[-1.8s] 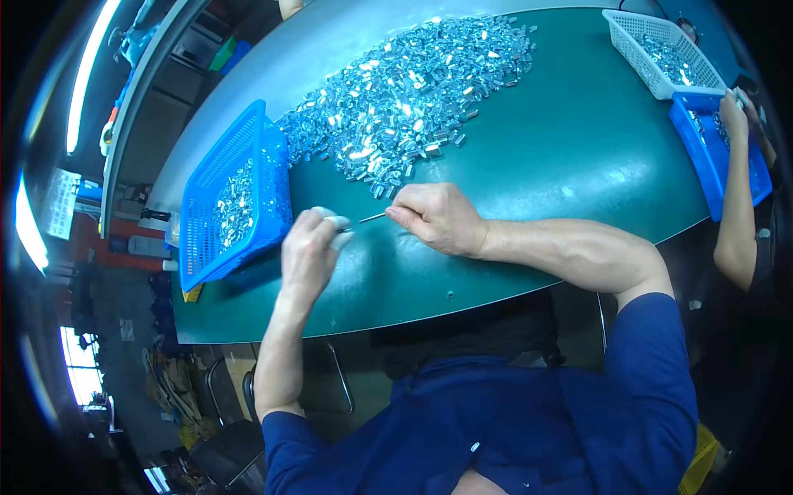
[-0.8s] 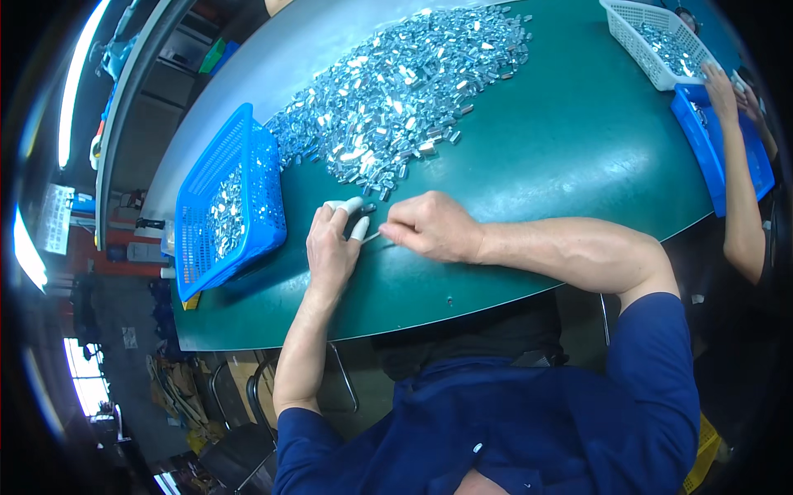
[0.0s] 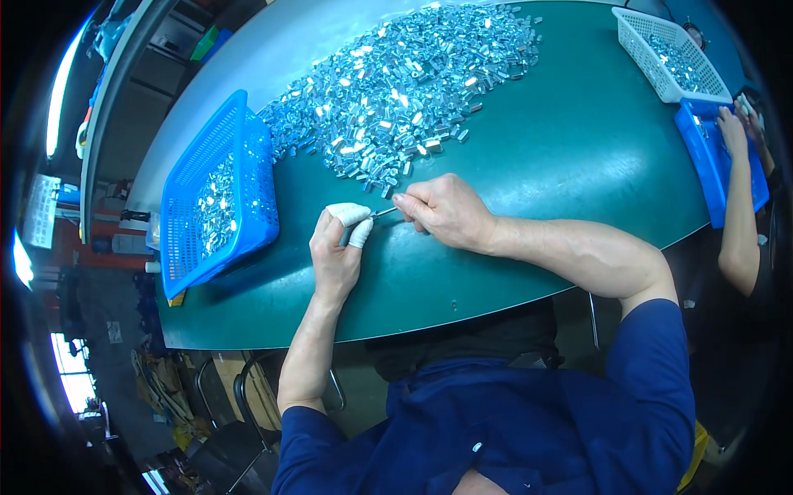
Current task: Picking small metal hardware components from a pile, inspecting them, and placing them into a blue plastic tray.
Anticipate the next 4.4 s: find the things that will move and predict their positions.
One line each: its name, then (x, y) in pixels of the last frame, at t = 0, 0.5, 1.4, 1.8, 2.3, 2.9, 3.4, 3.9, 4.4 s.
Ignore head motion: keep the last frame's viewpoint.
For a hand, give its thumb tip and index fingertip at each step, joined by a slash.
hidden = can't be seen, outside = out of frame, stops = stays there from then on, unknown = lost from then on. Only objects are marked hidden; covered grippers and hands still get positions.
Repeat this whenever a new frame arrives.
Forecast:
thin metal rod: (387, 210) (391, 215) (386, 192) (378, 225) (386, 186) (384, 206) (387, 210) (387, 219) (363, 224)
small metal sleeve: (372, 215) (387, 218) (314, 216) hidden hidden hidden hidden hidden hidden
small metal sleeve: hidden hidden hidden hidden (376, 217) (371, 215) (381, 212) (382, 223) (337, 233)
left hand: (369, 224)/(365, 214) (387, 230)/(381, 216) (323, 222)/(315, 212) (229, 196)/(222, 180) (367, 224)/(374, 204) (370, 223)/(364, 211) (382, 220)/(379, 207) (383, 233)/(377, 222) (332, 243)/(329, 231)
right hand: (395, 200)/(412, 220) (391, 211)/(406, 227) (398, 182)/(411, 210) (387, 210)/(409, 224) (403, 168)/(414, 198) (395, 198)/(410, 205) (394, 201)/(409, 218) (389, 206)/(401, 224) (387, 216)/(390, 219)

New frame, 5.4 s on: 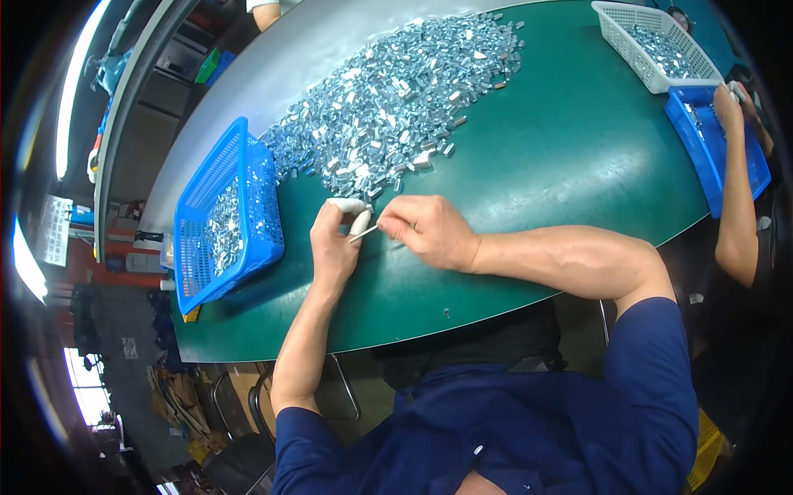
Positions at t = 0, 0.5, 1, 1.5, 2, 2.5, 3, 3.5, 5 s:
thin metal rod: (365, 231) (376, 219) (382, 228) (385, 232) (386, 230) (377, 251) (383, 302) (370, 243) (385, 238)
small metal sleeve: (369, 207) (362, 226) (375, 235) (383, 235) (381, 233) hidden hidden hidden hidden
small metal sleeve: hidden hidden hidden hidden hidden hidden hidden (357, 252) (380, 241)
left hand: (367, 215)/(362, 208) (361, 233)/(355, 224) (377, 244)/(374, 234) (379, 244)/(376, 235) (383, 238)/(376, 232) (237, 237)/(231, 233) (376, 198)/(396, 178) (366, 255)/(358, 247) (390, 251)/(377, 229)
right hand: (383, 225)/(388, 225) (390, 210)/(397, 217) (387, 217)/(403, 231) (387, 226)/(396, 224) (387, 218)/(404, 231) (383, 230)/(403, 240) (385, 292)/(405, 280) (380, 232)/(397, 233) (385, 237)/(403, 234)

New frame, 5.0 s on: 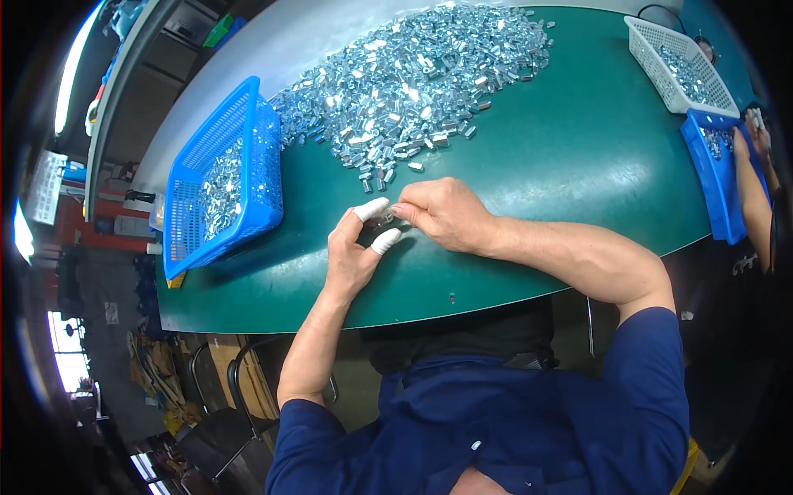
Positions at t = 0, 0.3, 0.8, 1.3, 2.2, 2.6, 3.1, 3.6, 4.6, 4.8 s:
thin metal rod: (393, 214) (393, 215) (389, 210) (405, 146) (388, 194) (391, 209) (391, 206) (392, 208) (388, 173) (389, 178)
left hand: (395, 228)/(385, 204) (390, 227)/(384, 216) (376, 224)/(370, 214) (305, 186)/(299, 163) unknown
right hand: (394, 213)/(412, 212) (394, 212)/(406, 211) (395, 186)/(411, 210) (426, 132)/(426, 164) (399, 182)/(410, 187) (398, 202)/(411, 201) (394, 200)/(406, 205) (395, 204)/(401, 199) (407, 156)/(415, 186) (404, 165)/(413, 191)

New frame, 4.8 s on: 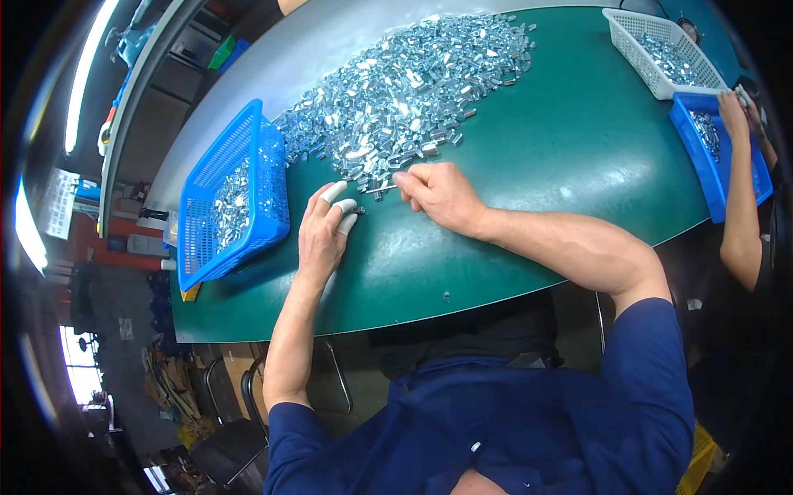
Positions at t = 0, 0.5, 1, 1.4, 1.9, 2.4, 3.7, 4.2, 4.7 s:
thin metal rod: (383, 188) (383, 210) (385, 211) (386, 171) (386, 175) (381, 206) (383, 200) (386, 178) (383, 190)
small metal sleeve: (359, 209) (374, 214) (379, 215) hidden hidden hidden hidden hidden hidden
left hand: (353, 217)/(354, 204) (373, 223)/(369, 212) (377, 221)/(373, 211) (234, 202)/(223, 189) (361, 215)/(368, 196) (366, 218)/(361, 207) (364, 213)/(360, 204) (341, 206)/(335, 186) (354, 224)/(347, 208)
right hand: (395, 175)/(407, 199) (391, 207)/(403, 209) (388, 199)/(408, 223) (405, 154)/(414, 188) (401, 162)/(409, 192) (392, 203)/(406, 205) (393, 182)/(406, 212) (402, 161)/(410, 191) (394, 178)/(406, 201)

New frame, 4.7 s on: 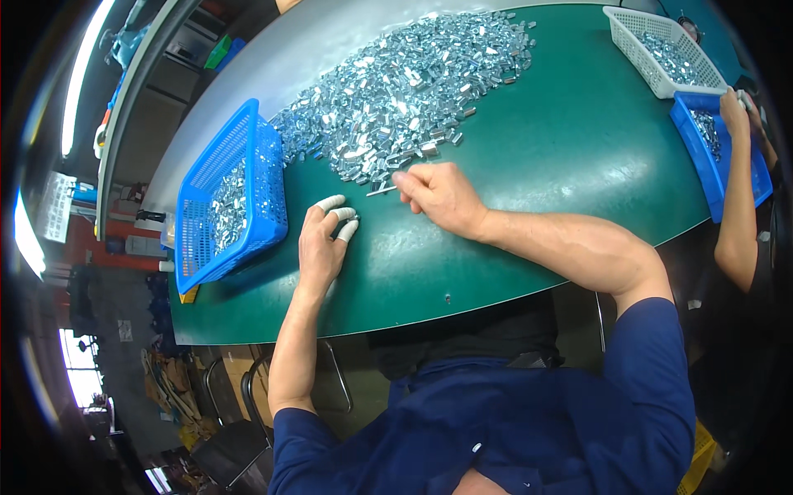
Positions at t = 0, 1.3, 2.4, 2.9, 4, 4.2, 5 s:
thin metal rod: (383, 191) (382, 209) (385, 208) (392, 170) (382, 211) (389, 213) (388, 194)
small metal sleeve: (356, 217) (374, 212) (375, 215) hidden hidden hidden hidden
left hand: (354, 225)/(347, 208) (365, 218)/(360, 209) (371, 224)/(364, 213) (304, 199)/(301, 178) (374, 220)/(361, 214) (387, 221)/(373, 214) (360, 218)/(354, 209)
right hand: (394, 178)/(407, 201) (393, 204)/(401, 208) (393, 184)/(407, 216) (410, 153)/(415, 186) (393, 206)/(406, 212) (395, 212)/(399, 209) (396, 177)/(411, 209)

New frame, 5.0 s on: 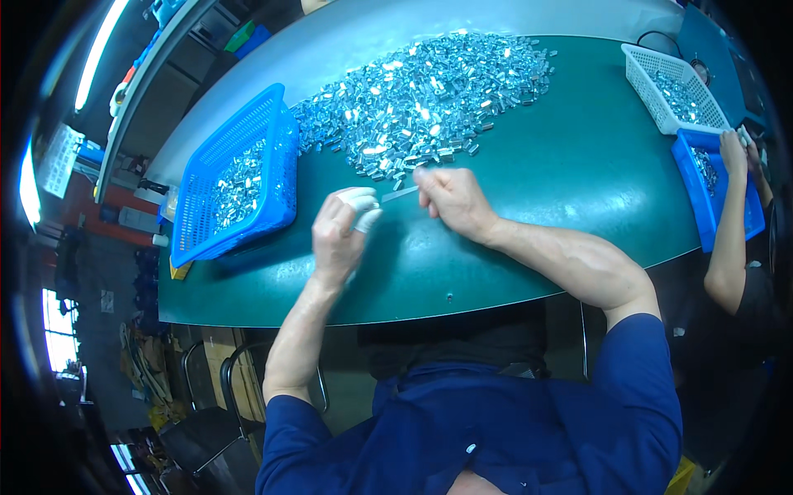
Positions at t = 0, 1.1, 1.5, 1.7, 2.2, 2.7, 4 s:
thin metal rod: (401, 192) (395, 193) (400, 197) (404, 193) (396, 200) (411, 163) (391, 201)
small metal sleeve: hidden (380, 195) (396, 198) (401, 195) (391, 201) hidden hidden
left hand: (371, 212)/(367, 202) (380, 203)/(372, 192) (397, 203)/(393, 195) (401, 200)/(398, 190) (390, 207)/(388, 195) (290, 184)/(283, 177) (367, 197)/(371, 185)
right hand: (412, 176)/(421, 210) (406, 185)/(416, 202) (405, 194)/(421, 204) (405, 184)/(418, 205) (399, 193)/(410, 202) (425, 152)/(424, 187) (404, 196)/(414, 204)

